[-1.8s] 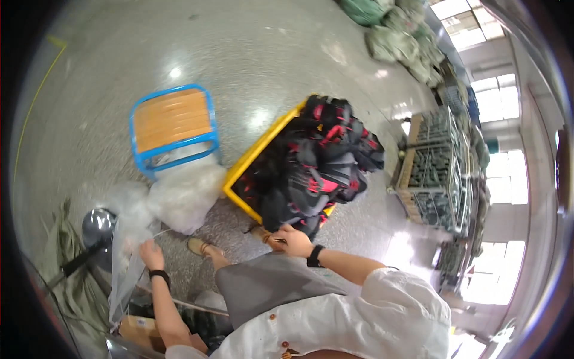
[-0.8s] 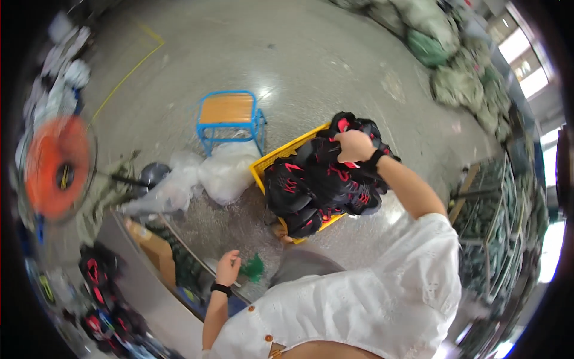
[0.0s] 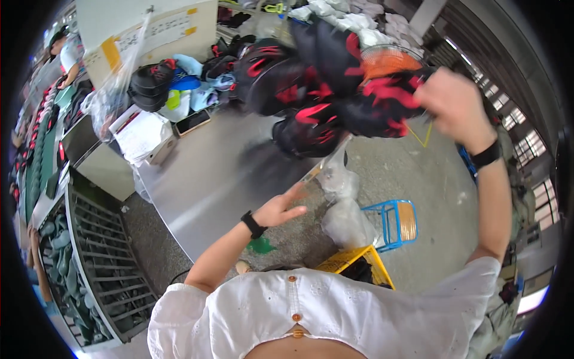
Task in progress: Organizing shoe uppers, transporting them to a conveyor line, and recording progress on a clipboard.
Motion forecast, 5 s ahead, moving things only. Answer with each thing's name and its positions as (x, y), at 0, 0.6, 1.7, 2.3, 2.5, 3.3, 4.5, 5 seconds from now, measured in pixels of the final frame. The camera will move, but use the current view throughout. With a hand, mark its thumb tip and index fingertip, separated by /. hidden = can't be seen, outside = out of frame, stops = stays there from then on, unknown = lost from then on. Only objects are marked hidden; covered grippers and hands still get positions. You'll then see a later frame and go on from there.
strung bundle of black and red shoe uppers: (323, 90) (202, 183) (214, 166) (217, 152) (221, 156) (219, 162) (223, 163) (221, 147)
black thread snips: hidden (295, 196) hidden (294, 127) hidden hidden hidden hidden
left hand: (303, 210)/(302, 183) (187, 231)/(194, 226) (210, 211)/(196, 180) (200, 212)/(175, 206) (195, 182)/(169, 181) (203, 242)/(194, 247) (224, 235)/(210, 220) (200, 161)/(193, 153)
right hand: (431, 107)/(425, 99) (299, 195)/(297, 193) (277, 146)/(271, 115) (285, 134)/(287, 126) (275, 181)/(269, 166) (283, 133)/(281, 131) (302, 146)/(285, 151) (211, 121)/(204, 116)

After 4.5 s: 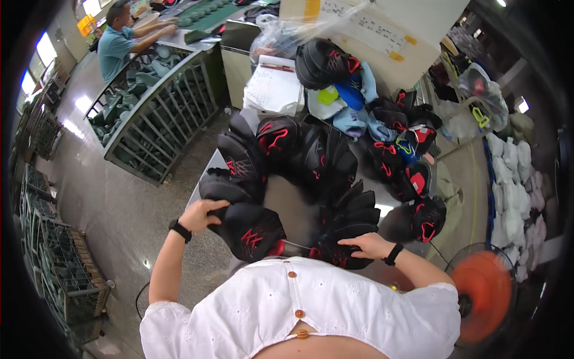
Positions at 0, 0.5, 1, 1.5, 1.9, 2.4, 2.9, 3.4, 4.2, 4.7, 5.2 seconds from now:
strung bundle of black and red shoe uppers: (287, 188) (301, 178) (321, 177) (329, 185) (321, 190) (317, 196) (312, 194) (313, 187) (310, 186) (318, 183) (348, 197)
left hand: (218, 223)/(226, 205) (273, 165)/(277, 153) (314, 133)/(313, 122) (314, 154)/(312, 153) (311, 155)/(325, 138) (313, 159)/(320, 152) (316, 152)/(313, 149) (313, 144)/(309, 146) (321, 139)/(317, 141) (361, 133)/(359, 130) (365, 172)/(360, 168)
right hand: (355, 256)/(340, 242) (324, 149)/(324, 138) (354, 185)/(354, 168) (360, 188)/(363, 172) (370, 187)/(373, 172) (365, 178)/(364, 163) (328, 180)/(331, 175) (315, 154)/(314, 159) (331, 151)/(333, 150) (366, 140)/(364, 142) (394, 154)/(392, 157)

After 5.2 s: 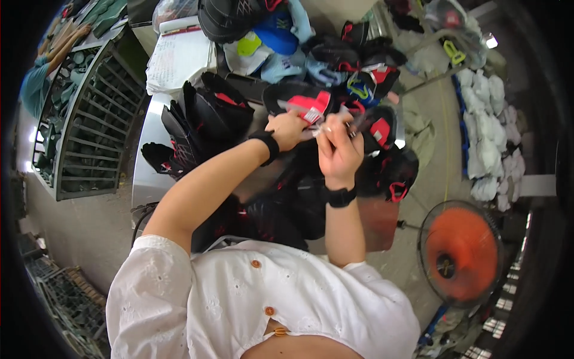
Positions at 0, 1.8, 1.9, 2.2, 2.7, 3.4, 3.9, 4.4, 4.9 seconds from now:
strung bundle of black and red shoe uppers: (291, 171) (327, 174) stops
stack of black and red shoe uppers: (202, 121) (161, 175) (163, 172) (160, 180) (135, 165) (77, 31) outside outside outside
left hand: (308, 135)/(302, 130) (159, 210)/(134, 166) (159, 210)/(138, 164) (153, 215)/(144, 169) (135, 194)/(140, 158) (84, 89)/(77, 65) outside (130, 0)/outside (133, 2)/outside
right hand: (339, 123)/(335, 127) (225, 128)/(241, 102) (226, 110)/(251, 83) (194, 148)/(222, 124) (154, 155)/(166, 145) (63, 51)/(62, 42) outside outside outside

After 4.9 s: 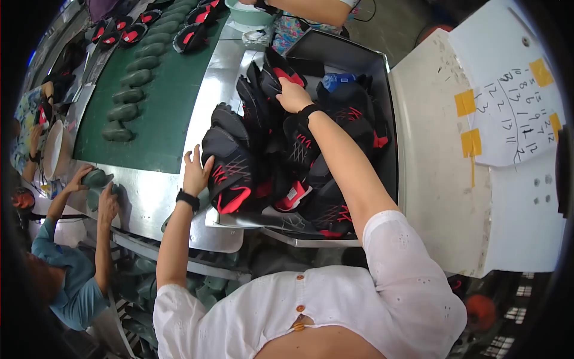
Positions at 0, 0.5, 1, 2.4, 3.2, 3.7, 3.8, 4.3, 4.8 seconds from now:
stack of black and red shoe uppers: (244, 135) (233, 127) stops
red pen: hidden hidden (412, 302) (412, 314) (408, 306) (407, 315) (409, 316) (405, 335) (406, 329)
clipboard with handwritten white sheets: (398, 298) (398, 298) (398, 298) (393, 294) (386, 287) stops
left hand: (217, 162)/(198, 145) (225, 151)/(224, 134) (210, 146)/(211, 131) (374, 328)/(379, 325) (376, 309)/(372, 300) (376, 304)/(371, 296) (374, 305)/(368, 298) (374, 313)/(367, 307) (378, 321)/(376, 313)
right hand: (276, 97)/(278, 86) (300, 164)/(300, 151) (403, 304)/(407, 298) (407, 307)/(404, 307) (401, 299)/(409, 293) (403, 309)/(411, 300) (406, 312)/(412, 301) (401, 331)/(398, 323) (394, 327)/(390, 325)

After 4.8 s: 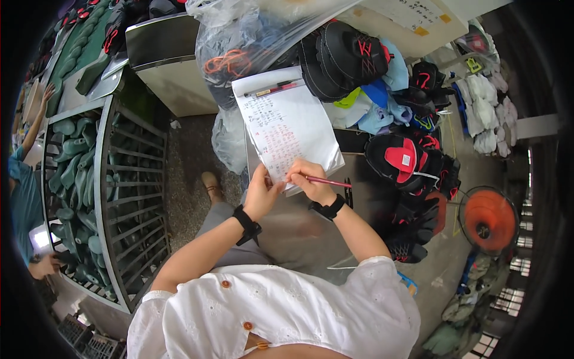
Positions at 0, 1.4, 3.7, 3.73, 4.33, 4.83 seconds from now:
red pen: (323, 180) (335, 173) (317, 184) (317, 184) (316, 183) (332, 168)
right hand: (293, 173)/(289, 175) (311, 164)/(313, 168) (288, 179)/(298, 182) (288, 179)/(298, 182) (288, 179)/(298, 182) (309, 155)/(310, 165)

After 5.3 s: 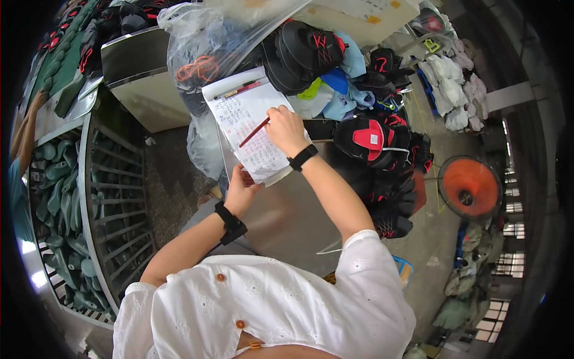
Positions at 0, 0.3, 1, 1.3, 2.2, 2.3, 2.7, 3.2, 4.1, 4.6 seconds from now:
strung bundle of black and red shoe uppers: (384, 172) (384, 172) (384, 172) (384, 172) (384, 172) (384, 172) (384, 172) (379, 179) outside outside
black thread snips: (324, 178) (324, 178) (324, 178) (324, 178) (324, 211) (323, 223) (352, 265) (376, 250) outside outside
red pen: (256, 131) (254, 106) (254, 106) (254, 106) (254, 106) (254, 106) (254, 106) (254, 106) hidden hidden
left hand: (260, 183)/(249, 164) (255, 177)/(241, 161) (229, 120)/(220, 118) (232, 118)/(221, 119) (266, 227)/(269, 225) (282, 224)/(285, 221) (363, 174)/(374, 157) (397, 136)/(388, 139) unknown
right hand: (272, 119)/(273, 118) (269, 126)/(273, 119) (280, 191)/(273, 179) (286, 192)/(275, 180) (316, 214)/(319, 213) (318, 225)/(322, 223) (351, 259)/(347, 258) (371, 244)/(368, 246) outside outside

